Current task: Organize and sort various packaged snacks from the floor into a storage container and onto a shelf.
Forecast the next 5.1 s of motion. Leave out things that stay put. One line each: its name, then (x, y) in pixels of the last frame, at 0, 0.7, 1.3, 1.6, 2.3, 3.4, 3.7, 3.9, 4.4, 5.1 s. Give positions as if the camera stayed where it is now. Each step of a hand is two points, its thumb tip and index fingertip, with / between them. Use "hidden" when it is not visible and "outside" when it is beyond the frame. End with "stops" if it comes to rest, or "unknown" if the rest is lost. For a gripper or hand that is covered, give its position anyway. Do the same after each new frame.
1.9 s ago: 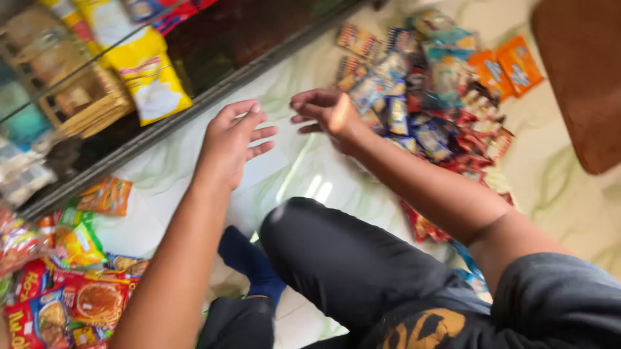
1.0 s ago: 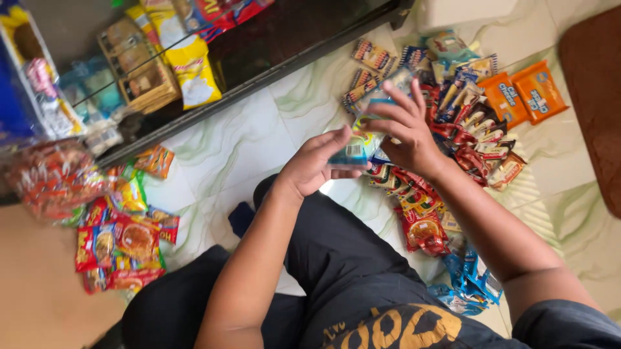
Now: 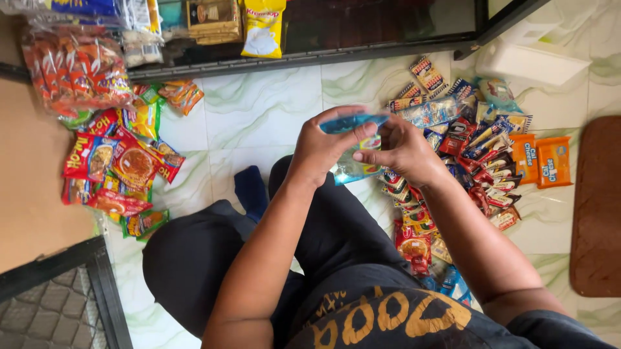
light blue vermicelli packet: (353, 145) (333, 134) (338, 107) (338, 107) (344, 110) (366, 121) (372, 128) (375, 129) (379, 135) (353, 113)
left hand: (373, 133)/(365, 107) (302, 92)/(318, 97) (334, 116)/(332, 113) (334, 116)/(330, 114) (341, 120)/(334, 115) (357, 126)/(354, 112) (363, 131)/(361, 117) (370, 138)/(368, 119) (370, 141)/(374, 137) (344, 119)/(348, 116)
right hand: (362, 158)/(370, 131) (356, 153)/(358, 149) (373, 137)/(370, 131) (374, 139)/(370, 132) (376, 132)/(371, 115) (387, 120)/(387, 109) (397, 102)/(397, 104) (400, 99)/(398, 101) (416, 84)/(403, 105) (373, 145)/(367, 126)

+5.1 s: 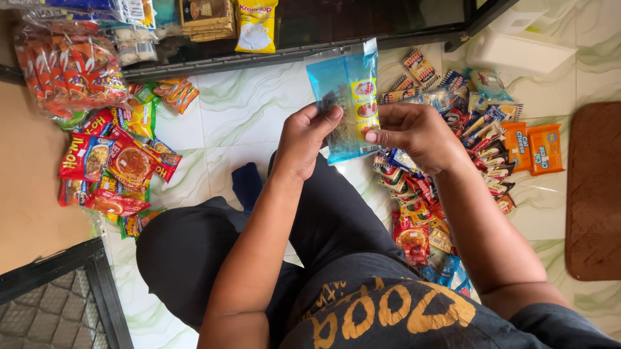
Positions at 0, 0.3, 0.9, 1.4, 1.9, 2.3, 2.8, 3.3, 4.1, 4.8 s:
light blue vermicelli packet: (346, 104) (348, 105) (350, 103) (354, 107) (357, 110) (355, 105) (374, 88) (360, 91) (311, 106) (185, 5)
left hand: (338, 111)/(342, 108) (340, 111)/(346, 104) (341, 109)/(346, 103) (344, 116)/(348, 104) (347, 118)/(351, 102) (348, 115)/(349, 104) (364, 115)/(345, 91) (353, 118)/(347, 91) (286, 117)/(285, 104) (163, 26)/(164, 18)
right hand: (368, 136)/(362, 117) (373, 138)/(368, 118) (372, 147)/(371, 121) (378, 147)/(381, 131) (379, 151)/(385, 133) (378, 153)/(382, 133) (384, 120)/(408, 91) (394, 112)/(424, 75) (320, 112)/(314, 101) (178, 20)/(176, 13)

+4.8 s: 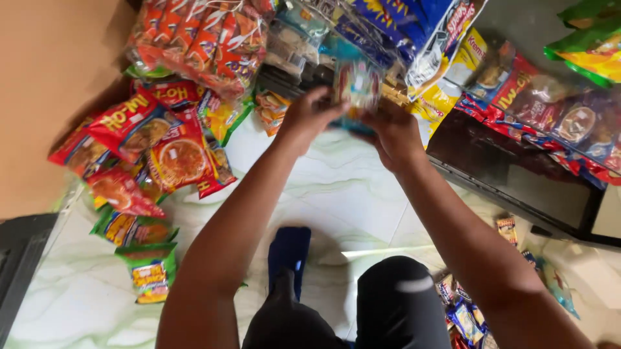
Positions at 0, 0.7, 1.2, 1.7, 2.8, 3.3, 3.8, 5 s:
light blue vermicelli packet: (355, 89) (322, 66) (302, 51) (302, 51) (302, 51) hidden hidden hidden
light blue vermicelli packet: (558, 286) (558, 286) (558, 286) (558, 286) (466, 286) (418, 276) (389, 243) (407, 225)
left hand: (347, 107)/(342, 95) (344, 54)/(333, 45) (453, 200)/(449, 188) (528, 333)/(524, 324) (527, 328)/(512, 298) (461, 290)/(452, 271) (414, 224)/(400, 218) (446, 279)/(420, 234)
right hand: (366, 111)/(361, 101) (378, 93)/(380, 85) (471, 207)/(461, 201) (545, 330)/(569, 326) (510, 330)/(501, 308) (469, 281)/(467, 276) (411, 299)/(398, 269) (430, 284)/(455, 262)

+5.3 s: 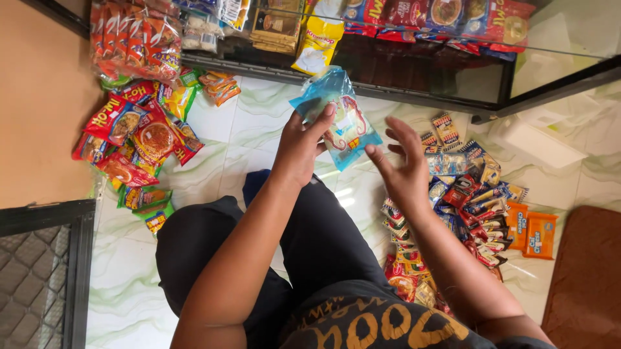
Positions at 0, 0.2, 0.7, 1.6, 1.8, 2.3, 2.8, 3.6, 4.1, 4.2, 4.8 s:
light blue vermicelli packet: (339, 118) (336, 122) (331, 128) (353, 138) (350, 142) (380, 100) (370, 111) (381, 138) (386, 138) (386, 139) (372, 125)
left hand: (327, 109)/(324, 100) (322, 110)/(321, 99) (295, 88)/(304, 91) (323, 93)/(330, 104) (320, 93)/(331, 105) (328, 103)/(336, 87) (364, 136)/(351, 99) (367, 178)/(369, 158) (375, 186)/(380, 149) (382, 180)/(382, 149) (375, 164)/(373, 137)
right hand: (367, 150)/(384, 125) (369, 151)/(364, 147) (361, 161)/(363, 159) (400, 139)/(408, 140) (389, 138)/(383, 139) (397, 139)/(395, 139) (384, 168)/(380, 135) (398, 98)/(392, 100) (405, 104)/(401, 106) (396, 107)/(389, 100) (396, 96)/(390, 80)

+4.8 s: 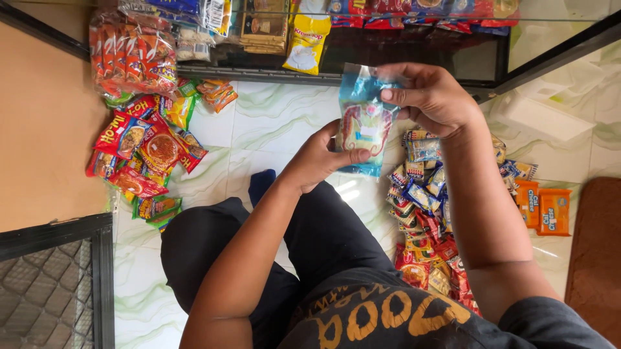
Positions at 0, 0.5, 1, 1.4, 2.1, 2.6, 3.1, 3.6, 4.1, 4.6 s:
light blue vermicelli packet: (366, 121) (349, 103) (347, 110) (350, 107) (360, 106) (250, 101) (238, 35) (232, 26) (226, 18) (221, 11)
left hand: (369, 158)/(367, 132) (358, 127)/(355, 108) (353, 126)/(346, 116) (357, 131)/(344, 113) (353, 162)/(345, 104) (255, 153)/(254, 109) (241, 60)/(227, 27) (239, 24)/(229, 16) (220, 24)/(211, 18) (284, 82)/(284, 81)
right hand: (386, 89)/(379, 74) (383, 125)/(371, 100) (357, 156)/(361, 102) (356, 154)/(367, 104) (378, 146)/(369, 118) (281, 128)/(271, 111) (260, 52)/(264, 26) outside (259, 8)/(262, 3) (302, 88)/(302, 86)

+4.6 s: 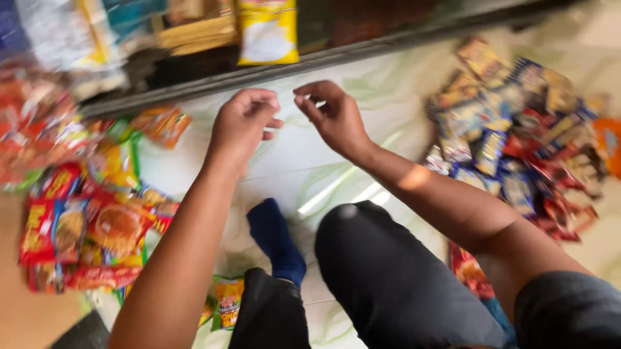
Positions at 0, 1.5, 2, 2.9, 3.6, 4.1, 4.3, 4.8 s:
blue Alaska creamer sachet pack: (477, 111) (486, 225) (390, 254) (340, 274) (297, 269) (326, 263) (297, 256) (249, 243)
left hand: (272, 101)/(271, 96) (431, 238)/(400, 190) (372, 260)/(368, 219) (289, 249)/(299, 218) (221, 176)/(252, 166) (308, 229)/(319, 210) (299, 266)/(299, 219) (237, 243)/(240, 207)
right hand: (299, 100)/(297, 95) (550, 218)/(532, 200) (435, 285)/(435, 249) (352, 276)/(350, 258) (319, 314)/(301, 284) (329, 291)/(315, 258) (328, 322)/(310, 274) (340, 297)/(325, 274)

